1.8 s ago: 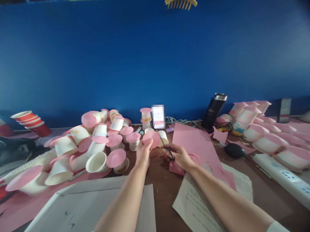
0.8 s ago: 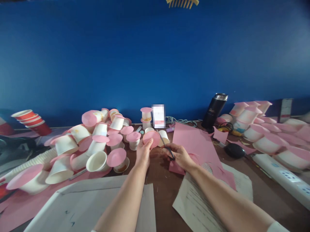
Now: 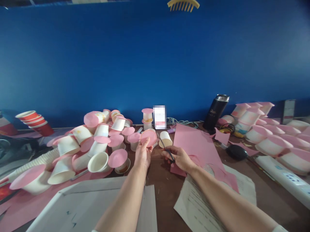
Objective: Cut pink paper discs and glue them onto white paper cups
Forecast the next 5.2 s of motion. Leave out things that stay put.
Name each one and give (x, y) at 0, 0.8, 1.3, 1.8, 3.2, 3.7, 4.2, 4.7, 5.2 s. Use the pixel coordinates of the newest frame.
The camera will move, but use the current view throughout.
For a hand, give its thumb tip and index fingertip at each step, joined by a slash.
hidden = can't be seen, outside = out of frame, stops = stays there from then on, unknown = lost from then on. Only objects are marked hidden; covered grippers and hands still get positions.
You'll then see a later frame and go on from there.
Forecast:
pink paper disc: (149, 137) (149, 139) (152, 141) (153, 142) (152, 142) stops
left hand: (150, 137)/(146, 138) (151, 138)/(147, 136) (155, 138)/(152, 137) (155, 139)/(153, 136) (154, 139)/(151, 137) stops

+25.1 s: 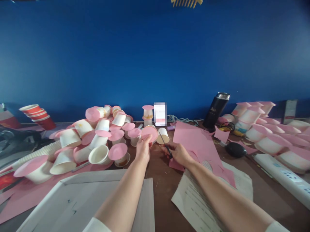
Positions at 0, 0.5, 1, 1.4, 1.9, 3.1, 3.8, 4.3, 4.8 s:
black-handled scissors: (166, 145) (165, 146) (165, 145) (163, 148) (161, 149) stops
right hand: (163, 149)/(162, 151) (162, 149)/(160, 148) (162, 148)/(161, 150) (159, 150)/(159, 153) (157, 153)/(156, 152) stops

